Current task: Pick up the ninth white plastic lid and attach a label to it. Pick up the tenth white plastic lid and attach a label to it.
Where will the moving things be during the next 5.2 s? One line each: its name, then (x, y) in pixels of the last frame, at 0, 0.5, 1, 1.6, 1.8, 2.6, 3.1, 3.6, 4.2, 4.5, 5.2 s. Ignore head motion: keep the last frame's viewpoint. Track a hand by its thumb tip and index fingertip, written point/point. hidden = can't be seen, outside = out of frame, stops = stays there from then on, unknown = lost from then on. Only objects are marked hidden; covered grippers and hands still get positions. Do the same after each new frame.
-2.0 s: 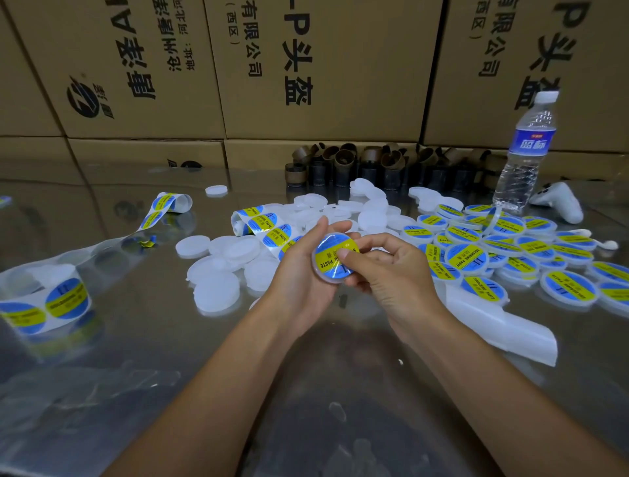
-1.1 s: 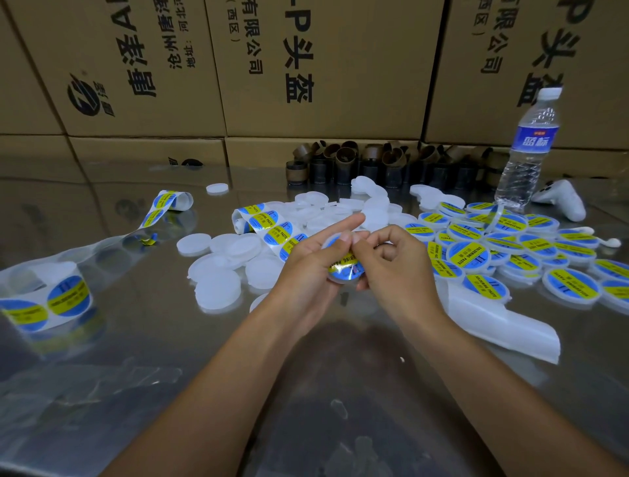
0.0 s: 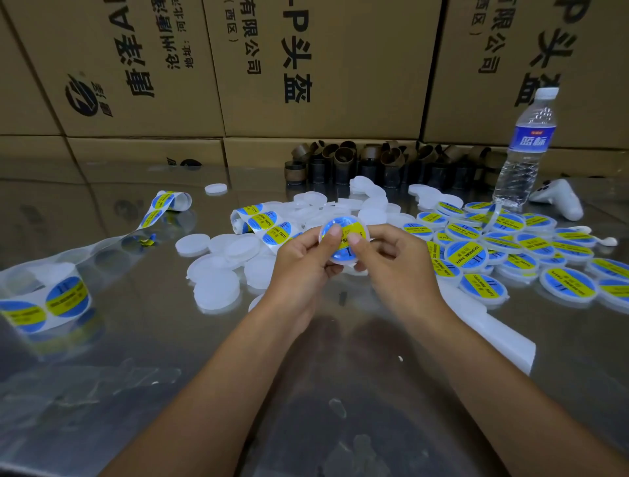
white plastic lid with blue-yellow label: (344, 240) (349, 240) (346, 238) (362, 224) (405, 212) (438, 253) (458, 276) stops
white plastic lid: hidden hidden hidden hidden hidden hidden hidden hidden (354, 253) (343, 259) (291, 231)
strip of blue-yellow labels on white backing: (277, 236) (277, 236) (277, 236) (277, 236) (277, 236) (277, 236) (277, 236) (277, 236) (277, 236) (277, 236) (318, 253)
left hand: (339, 227)/(353, 229) (351, 242)/(355, 231) (353, 242)/(356, 230) (335, 229)/(345, 224) (328, 231)/(336, 223) (325, 239)/(334, 228) (326, 240)/(337, 229) (327, 240)/(338, 230) (321, 230)/(333, 224) (349, 231)/(362, 233) (283, 203)/(293, 198)
right hand: (350, 231)/(350, 235) (367, 225)/(360, 234) (358, 233)/(359, 223) (370, 226)/(372, 201) (414, 214)/(420, 189) (451, 245)/(455, 246) (353, 272)/(366, 271) (362, 267)/(374, 277) (369, 224)/(366, 241) (354, 231)/(355, 248) (333, 233)/(320, 216)

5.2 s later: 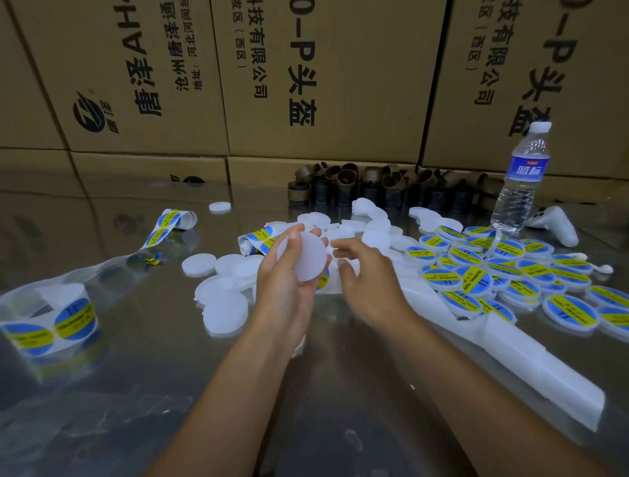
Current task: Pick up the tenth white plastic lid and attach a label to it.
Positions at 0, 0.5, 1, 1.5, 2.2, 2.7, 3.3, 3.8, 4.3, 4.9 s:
white plastic lid: (303, 257) (314, 264) (331, 285) (334, 289) (330, 289) (329, 289) (314, 278) (308, 276) (283, 265) (325, 273)
strip of blue-yellow labels on white backing: (329, 278) (356, 267) (366, 257) (364, 258) (360, 266) (361, 269) (354, 273) (353, 287) (334, 277) (280, 274)
round blue-yellow label: hidden (355, 264) (375, 258) (372, 269) (367, 278) (367, 280) (360, 283) (378, 258) (374, 265) (392, 242)
left hand: (296, 229)/(306, 224) (315, 235)/(324, 227) (343, 246)/(352, 257) (358, 257)/(363, 275) (350, 255)/(364, 264) (354, 255)/(362, 261) (340, 255)/(340, 263) (336, 255)/(334, 265) (305, 236)/(304, 245) (306, 224)/(335, 240)
right hand: (342, 258)/(329, 241) (357, 259)/(358, 265) (382, 255)/(387, 249) (374, 262)/(374, 242) (364, 268)/(364, 258) (365, 271)/(367, 261) (373, 274)/(373, 274) (390, 256)/(389, 260) (390, 259)/(383, 261) (405, 245)/(400, 244)

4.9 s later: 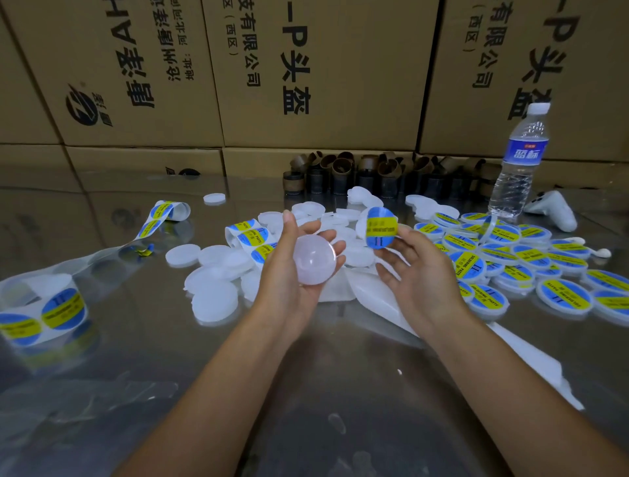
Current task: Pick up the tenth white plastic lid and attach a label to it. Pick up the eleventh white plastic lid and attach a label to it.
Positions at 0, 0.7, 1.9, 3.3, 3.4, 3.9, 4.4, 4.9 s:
white plastic lid: (313, 260) (326, 264) (332, 263) (347, 245) (348, 247) (349, 237) (435, 255) (426, 260)
round blue-yellow label: (380, 227) (326, 263) (332, 262) (347, 245) (348, 246) (349, 237) (435, 253) (425, 259)
left hand: (292, 209)/(322, 226) (290, 221)/(338, 234) (339, 240)/(352, 226) (356, 253)/(356, 238) (357, 254)/(358, 240) (339, 233)/(352, 231) (292, 233)/(308, 226) (301, 236)/(316, 229)
right hand: (394, 229)/(389, 229) (332, 257)/(342, 259) (348, 247)/(351, 258) (365, 234)/(367, 238) (368, 235)/(369, 238) (357, 240)/(367, 225) (448, 245)/(460, 236) (407, 258)/(407, 248)

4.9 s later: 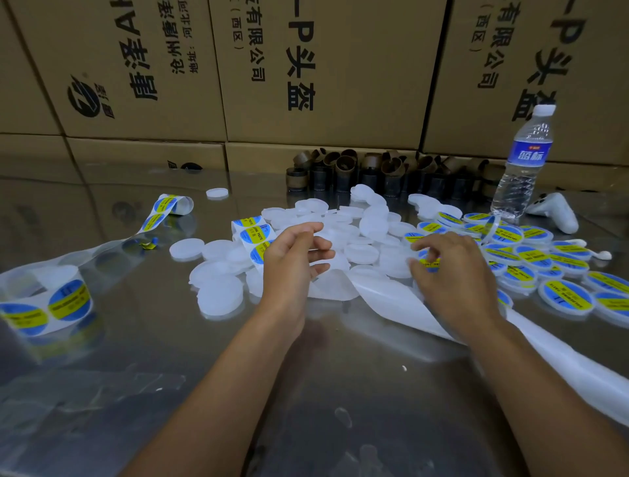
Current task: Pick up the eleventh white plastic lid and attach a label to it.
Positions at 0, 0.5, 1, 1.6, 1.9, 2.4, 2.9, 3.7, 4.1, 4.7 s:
white plastic lid: (396, 263) (396, 263) (393, 249) (343, 251) (322, 253) (297, 249) (296, 248) (279, 257) (305, 248) (288, 250)
strip of blue-yellow labels on white backing: (258, 243) (258, 243) (258, 243) (258, 243) (258, 243) (258, 243) (340, 266) (337, 267) (353, 261) (347, 253)
round blue-yellow label: (275, 273) (275, 273) (275, 273) (275, 273) (275, 273) hidden hidden (340, 268) (358, 282) (358, 274)
left hand: (308, 233)/(323, 225) (311, 234)/(327, 226) (338, 232)/(360, 240) (298, 220)/(356, 233) (327, 231)/(343, 222) (298, 220)/(306, 212) (297, 218)/(306, 216) (305, 252)/(291, 237) (337, 246)/(324, 227) (322, 233)/(303, 225)
right hand: (412, 256)/(412, 246) (401, 272)/(398, 278) (419, 227)/(418, 236) (347, 252)/(347, 271) (330, 262)/(331, 270) (321, 282)/(325, 264) (356, 257)/(357, 259) (373, 259)/(379, 262) (367, 249)/(369, 235) (362, 252)/(364, 244)

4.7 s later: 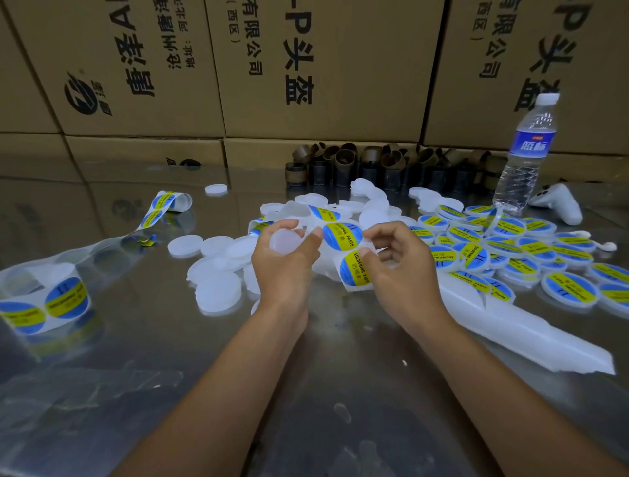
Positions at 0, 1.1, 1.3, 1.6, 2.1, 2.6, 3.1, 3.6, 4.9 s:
white plastic lid: (286, 245) (312, 251) (310, 250) (301, 249) (293, 249) (296, 244) (319, 250) (332, 251) (340, 252)
strip of blue-yellow labels on white backing: (344, 246) (342, 242) (341, 240) (336, 243) (336, 255) (329, 260) (265, 245) stops
round blue-yellow label: (357, 269) (357, 255) (355, 260) (345, 264) (365, 243) (351, 224) (352, 228) (333, 250) (342, 251)
left hand: (320, 227)/(301, 219) (339, 232)/(331, 225) (336, 234)/(326, 226) (328, 236)/(314, 229) (322, 239)/(306, 233) (325, 226)/(309, 223) (287, 204)/(338, 221) (289, 212)/(346, 226) (318, 213)/(361, 225)
right hand: (361, 246)/(363, 238) (349, 248)/(353, 238) (350, 252)/(354, 247) (350, 260)/(350, 258) (373, 244)/(372, 243) (373, 234)/(359, 221) (369, 229)/(364, 226) (335, 246)/(347, 243) (342, 243)/(355, 241)

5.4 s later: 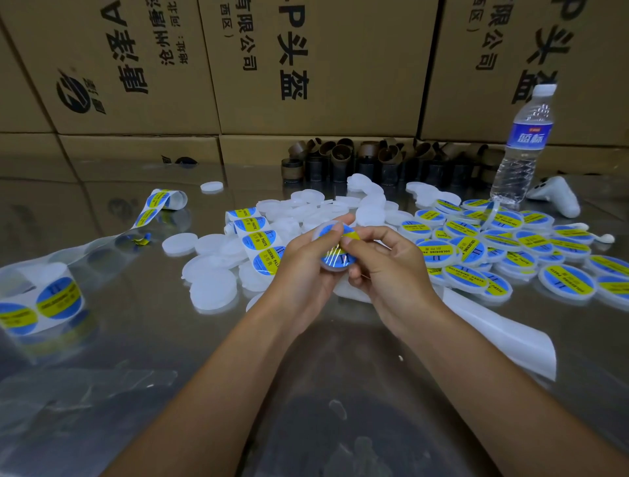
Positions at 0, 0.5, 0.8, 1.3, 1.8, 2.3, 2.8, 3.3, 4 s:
white plastic lid: (336, 247) (332, 246) (336, 248) (339, 247) (349, 234) (352, 228) (345, 226) (406, 236) hidden
round blue-yellow label: (336, 246) (332, 245) (336, 247) (339, 247) (349, 233) (352, 227) (345, 225) (405, 236) hidden
left hand: (342, 225)/(357, 218) (338, 225)/(353, 215) (345, 229)/(358, 222) (335, 214)/(368, 219) (346, 226)/(356, 225) (343, 221)/(359, 219) (333, 216)/(349, 213) (306, 218)/(316, 211) (275, 214)/(285, 208)
right hand: (339, 238)/(353, 238) (347, 237)/(346, 238) (346, 233)/(354, 237) (345, 224)/(344, 240) (366, 216)/(368, 221) (372, 215)/(373, 215) (357, 221)/(365, 213) (416, 224)/(414, 214) (334, 254)/(330, 254)

